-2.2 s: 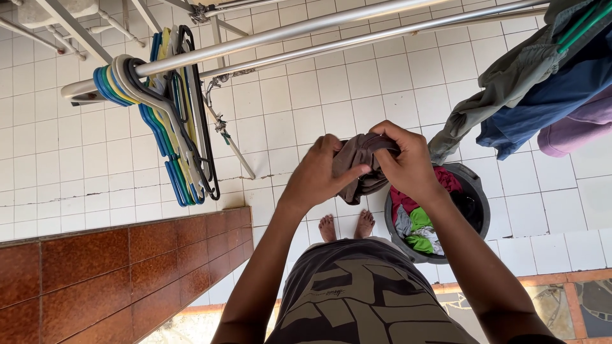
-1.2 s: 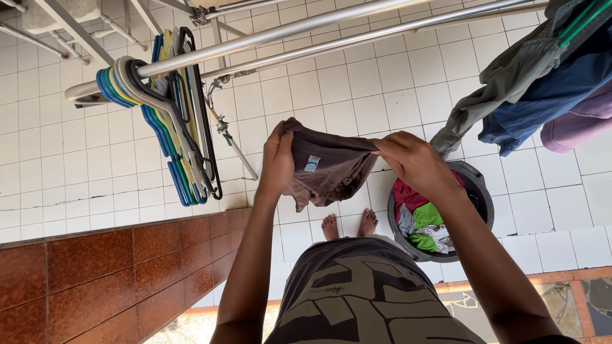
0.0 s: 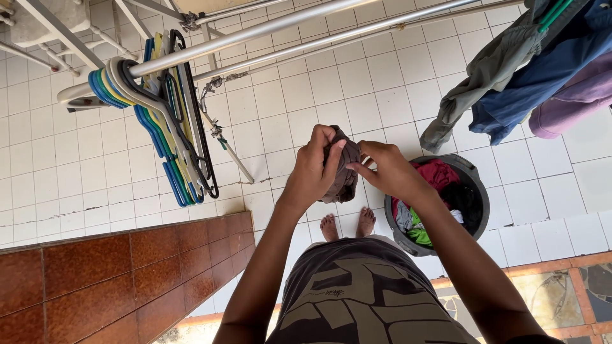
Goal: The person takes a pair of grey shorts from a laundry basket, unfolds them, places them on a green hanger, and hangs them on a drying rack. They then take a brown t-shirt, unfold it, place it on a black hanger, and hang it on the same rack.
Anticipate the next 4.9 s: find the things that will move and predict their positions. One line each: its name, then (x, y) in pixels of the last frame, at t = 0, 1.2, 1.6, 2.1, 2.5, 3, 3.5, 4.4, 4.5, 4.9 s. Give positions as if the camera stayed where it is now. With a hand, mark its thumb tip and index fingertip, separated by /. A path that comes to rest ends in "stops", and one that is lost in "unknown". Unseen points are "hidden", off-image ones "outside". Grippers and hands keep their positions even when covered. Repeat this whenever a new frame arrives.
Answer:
brown t-shirt: (342, 170) (324, 177) (306, 167) (303, 158) (321, 156) (300, 174) (335, 157) (331, 173) (324, 173) (317, 157)
left hand: (339, 142)/(335, 146) (307, 151)/(325, 141) (302, 170)/(291, 136) (284, 167)/(254, 128) (296, 169)/(268, 124) (314, 177)/(314, 135) (314, 184)/(316, 185) (319, 175)/(321, 188) (314, 163)/(324, 173) (296, 145)/(309, 125)
right hand: (357, 166)/(356, 160) (344, 166)/(336, 168) (312, 196)/(315, 188) (378, 148)/(378, 156) (415, 127)/(416, 136) (319, 178)/(324, 153) (353, 129)/(343, 133) (368, 130)/(357, 124) (357, 144)/(356, 124) (339, 172)/(332, 185)

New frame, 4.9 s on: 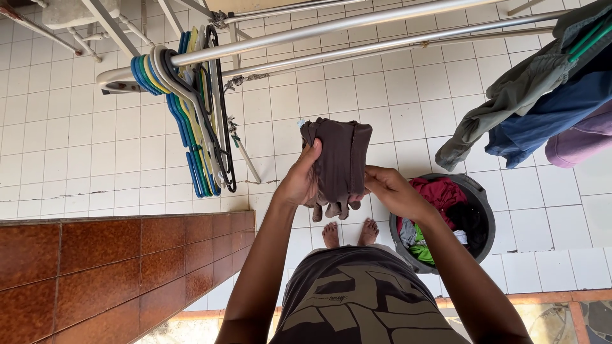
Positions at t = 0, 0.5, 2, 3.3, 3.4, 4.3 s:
brown t-shirt: (339, 161) (339, 169) (352, 178) (323, 208) (315, 207) (354, 178)
left hand: (321, 147)/(333, 130) (303, 149)/(311, 131) (315, 155)/(309, 170) (310, 169)/(321, 178) (294, 174)/(306, 181) (299, 177)/(303, 185)
right hand: (360, 177)/(352, 190) (379, 159)/(368, 153) (376, 164)/(370, 149) (340, 200)/(332, 195) (338, 206)/(334, 205) (390, 144)/(388, 147)

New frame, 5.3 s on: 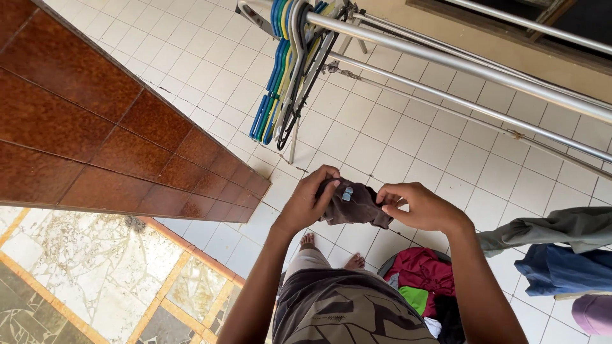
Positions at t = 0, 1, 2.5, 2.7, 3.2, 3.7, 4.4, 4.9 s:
brown t-shirt: (354, 204) (291, 166) (358, 183) (373, 198) (377, 231) (364, 222) (356, 204) (358, 187)
black plastic hanger: (306, 81) (310, 78) (383, 143) (370, 162) (390, 172) (399, 170) (409, 186) (404, 199)
left hand: (337, 183)/(339, 180) (298, 172)/(304, 170) (365, 187)/(371, 190) (385, 196)/(390, 201) (400, 207)/(403, 212) (379, 215)/(364, 206) (357, 159)/(353, 164) (367, 155)/(366, 160)
right hand: (389, 207)/(381, 206) (304, 81)/(306, 85) (369, 201)/(377, 182) (375, 219)/(378, 205) (393, 222)/(392, 215) (386, 219)/(384, 215) (428, 227)/(415, 219) (413, 233)/(405, 220)

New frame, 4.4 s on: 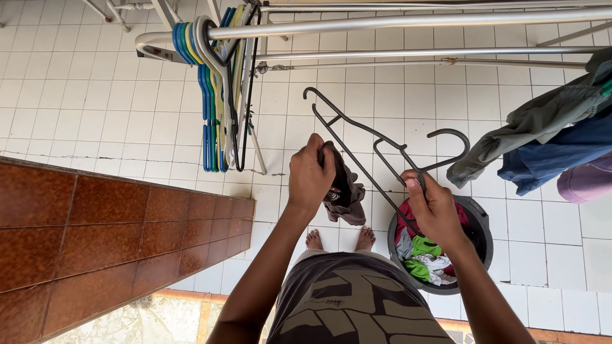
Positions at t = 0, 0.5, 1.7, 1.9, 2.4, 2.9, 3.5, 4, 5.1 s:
brown t-shirt: (342, 191) (337, 174) (351, 182) (346, 182) (344, 172) (352, 158) (361, 113) (330, 115) (329, 160)
black plastic hanger: (382, 153) (383, 167) (395, 198) (394, 198) (381, 193) (380, 191) (385, 168) (379, 154) (332, 144)
left hand: (324, 149)/(323, 155) (332, 141)/(333, 146) (347, 153)/(346, 153) (343, 153)/(341, 153) (343, 152)/(342, 153) (364, 146)/(362, 148) (373, 153)/(385, 141) (382, 145)/(378, 144) (323, 144)/(323, 141)
right hand: (416, 183)/(401, 180) (405, 194)/(393, 185) (408, 210)/(397, 188) (407, 210)/(397, 189) (387, 200)/(374, 191) (378, 180)/(365, 166) (375, 165)/(385, 183) (373, 161)/(372, 174) (379, 177)/(381, 171)

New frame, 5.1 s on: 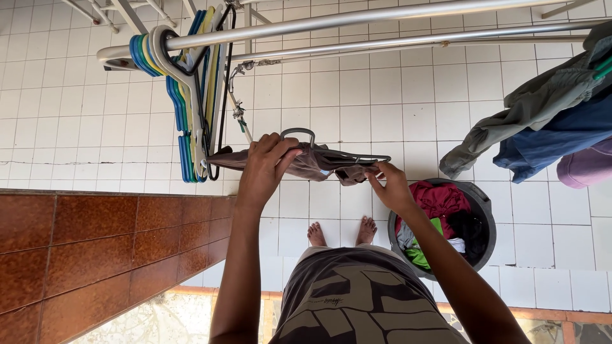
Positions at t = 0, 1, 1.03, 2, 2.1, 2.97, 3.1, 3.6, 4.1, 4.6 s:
brown t-shirt: (311, 162) (354, 171) (355, 172) (357, 168) (355, 170) (367, 169) (371, 170) (383, 176) (405, 168) (405, 170)
black plastic hanger: (308, 149) (344, 146) (345, 147) (346, 150) (351, 152) (372, 162) (376, 163) (407, 158) (428, 155) (429, 157)
left hand: (298, 150)/(298, 147) (331, 146)/(329, 145) (332, 146)/(330, 145) (333, 149)/(333, 146) (335, 152)/(336, 148) (357, 162)/(359, 160) (361, 163)/(364, 159) (316, 150)/(306, 153) (345, 153)/(346, 138) (340, 143)/(342, 143)
right hand: (367, 175)/(369, 168) (431, 183)/(432, 176) (432, 183)/(433, 176) (435, 182)/(428, 166) (436, 181)/(426, 163) (411, 177)/(409, 163) (413, 176)/(406, 166) (449, 172)/(437, 164) (468, 177)/(461, 163) (467, 177)/(458, 165)

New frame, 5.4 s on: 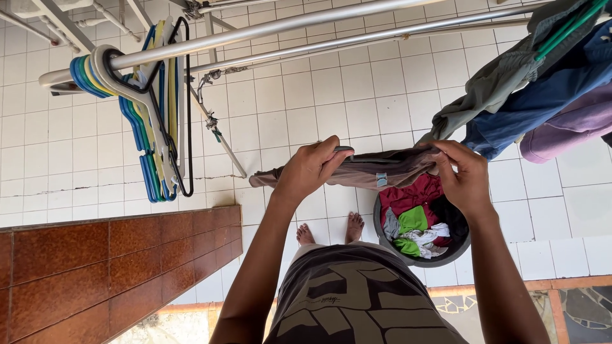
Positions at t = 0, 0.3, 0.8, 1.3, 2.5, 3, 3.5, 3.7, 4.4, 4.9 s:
brown t-shirt: (368, 170) (361, 167) (339, 173) (307, 180) (340, 183) (347, 180) (346, 178) (347, 175) (349, 176) (357, 179)
black plastic hanger: (352, 155) (344, 156) (331, 161) (301, 165) (362, 167) (373, 166) (372, 162) (378, 159) (364, 166) (346, 167)
left hand: (346, 154)/(332, 160) (332, 155)/(319, 161) (325, 160)/(307, 177) (283, 154)/(269, 182) (322, 172)/(323, 170) (310, 162)/(313, 162) (305, 166)/(305, 164) (297, 166)/(297, 156) (350, 174)/(351, 155) (343, 177)/(339, 163)
right hand: (439, 152)/(429, 149) (452, 145)/(435, 145) (394, 165)/(380, 161) (396, 166)/(417, 135) (363, 170)/(360, 173) (375, 168)/(369, 169) (379, 162)/(371, 161) (389, 157)/(380, 157) (374, 160)/(365, 162) (413, 172)/(410, 160)

